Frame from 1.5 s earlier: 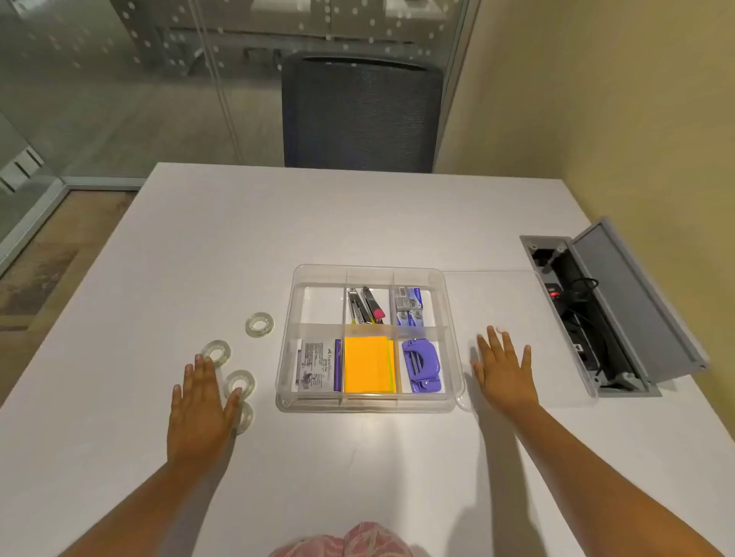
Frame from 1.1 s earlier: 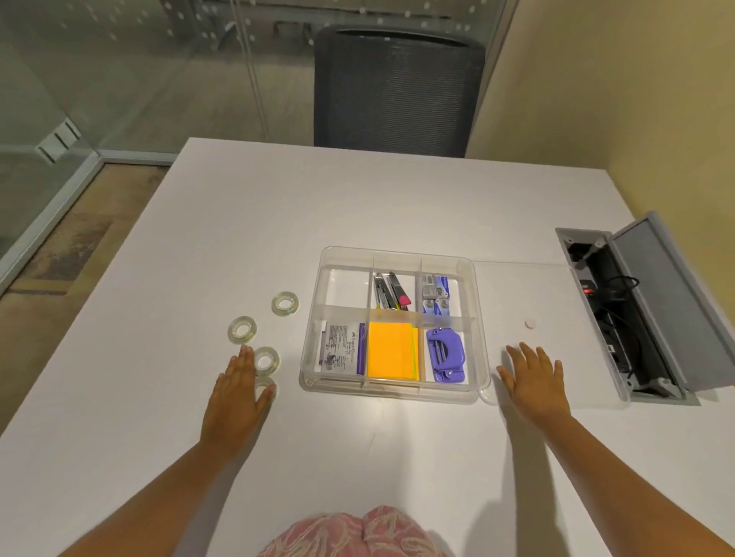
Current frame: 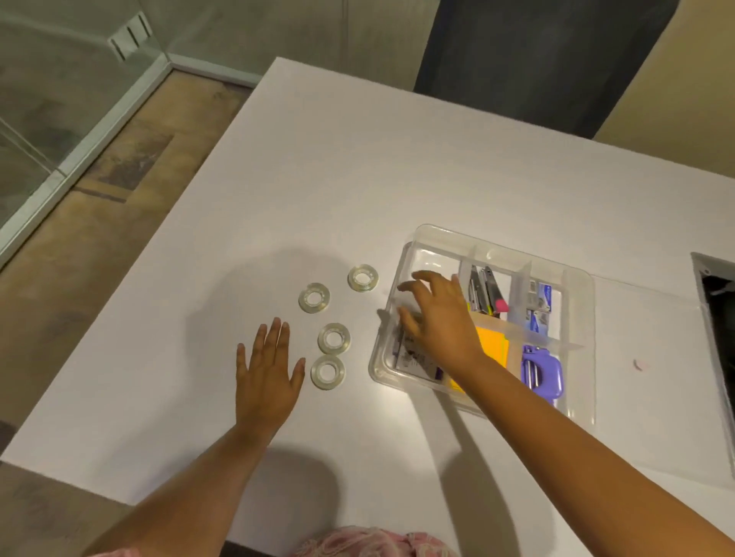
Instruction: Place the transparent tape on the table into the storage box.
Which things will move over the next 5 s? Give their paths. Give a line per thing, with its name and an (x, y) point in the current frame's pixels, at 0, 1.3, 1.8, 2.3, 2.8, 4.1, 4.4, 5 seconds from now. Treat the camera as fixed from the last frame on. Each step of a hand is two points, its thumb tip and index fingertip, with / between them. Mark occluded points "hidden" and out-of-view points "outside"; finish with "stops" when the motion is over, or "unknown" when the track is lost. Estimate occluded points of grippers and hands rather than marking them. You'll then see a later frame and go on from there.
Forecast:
transparent tape roll: (363, 278) (438, 253) (426, 265) stops
transparent tape roll: (314, 297) (314, 297) (314, 297) (314, 297) (309, 300) (432, 260) stops
transparent tape roll: (334, 339) (334, 339) (334, 339) (334, 339) (334, 339) (334, 339) (334, 339) (346, 313)
right hand: (400, 309)/(400, 287) (432, 266)/(448, 242) (426, 272)/(433, 263) (363, 240)/(368, 225) (315, 306)/(303, 284) (424, 260)/(445, 252) (422, 257)/(445, 250) (321, 327)/(322, 308)

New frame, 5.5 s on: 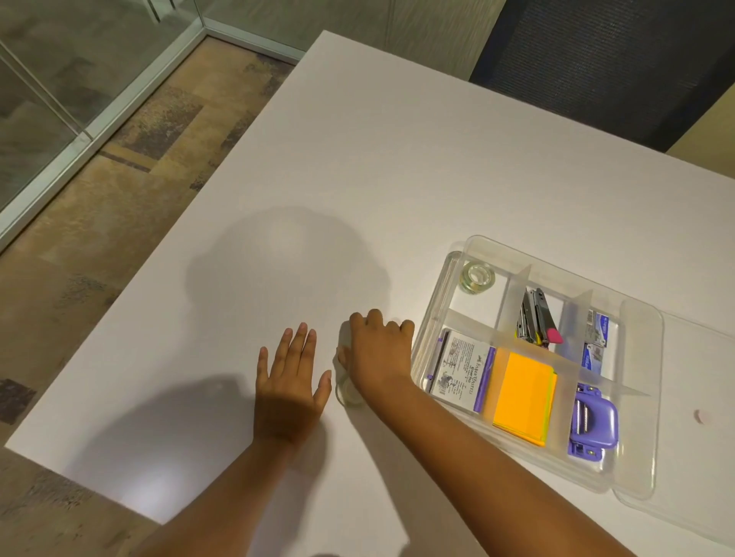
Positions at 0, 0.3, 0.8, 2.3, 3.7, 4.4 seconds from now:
transparent tape roll: (397, 304) (406, 290) (481, 296) (478, 302) (469, 308) (469, 308)
transparent tape roll: (349, 392) (349, 392) (349, 392) (349, 392) hidden (479, 282)
right hand: (344, 338)/(358, 322) (394, 291)/(417, 268) (460, 293)/(487, 280) (485, 294)/(480, 277) (351, 411)/(342, 373) (458, 288)/(496, 264)

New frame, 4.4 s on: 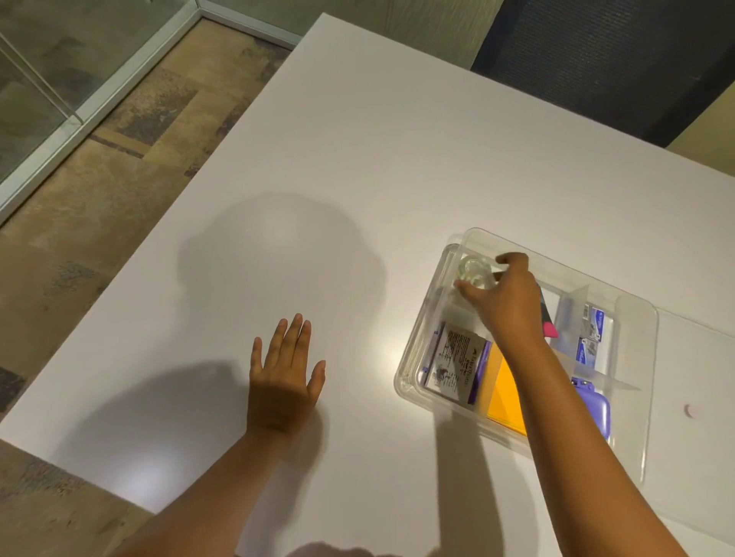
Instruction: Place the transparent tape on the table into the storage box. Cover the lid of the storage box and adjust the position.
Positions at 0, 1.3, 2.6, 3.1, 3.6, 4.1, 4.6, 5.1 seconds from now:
transparent tape roll: (477, 274) (472, 299) stops
clear plastic lid: (691, 413) (691, 413) (710, 428) outside outside (559, 371) (551, 312) (526, 325)
left hand: (314, 355)/(299, 323) (328, 358)/(303, 330) (383, 376)/(370, 324) (439, 379)/(434, 324) (544, 307)/(526, 227) (496, 247)/(490, 238) (464, 259)/(463, 249) (457, 284)/(449, 255)
right hand: (455, 280)/(495, 257) (555, 343)/(574, 335) (646, 528)/(662, 517) outside outside outside outside (669, 382)/(671, 364)

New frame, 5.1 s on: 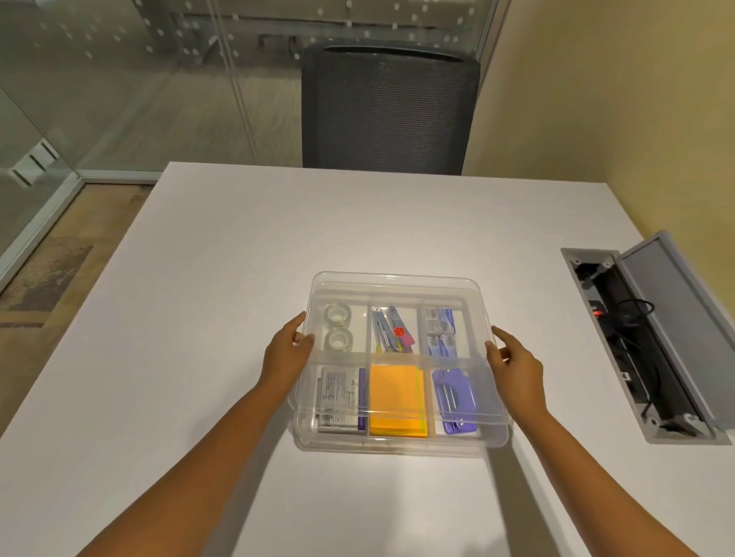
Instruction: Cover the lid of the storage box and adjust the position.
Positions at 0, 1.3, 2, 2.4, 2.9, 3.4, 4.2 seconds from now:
clear plastic lid: (399, 342) (399, 357) (399, 355) (400, 354) (403, 352) (403, 357) (384, 347)
clear compartment storage box: (397, 365) (397, 365) (397, 365) (397, 365) (398, 365) (398, 365) (382, 358)
left hand: (311, 333)/(302, 311) (322, 369)/(305, 339) (356, 318)/(337, 285) (357, 319)/(337, 285) (359, 358)/(341, 319) (355, 396)/(336, 354) (354, 427)/(343, 378)
right hand: (492, 343)/(494, 329) (491, 367)/(493, 359) (441, 314)/(465, 288) (441, 315)/(465, 288) (437, 366)/(451, 326) (422, 429)/(427, 371) (407, 427)/(408, 363)

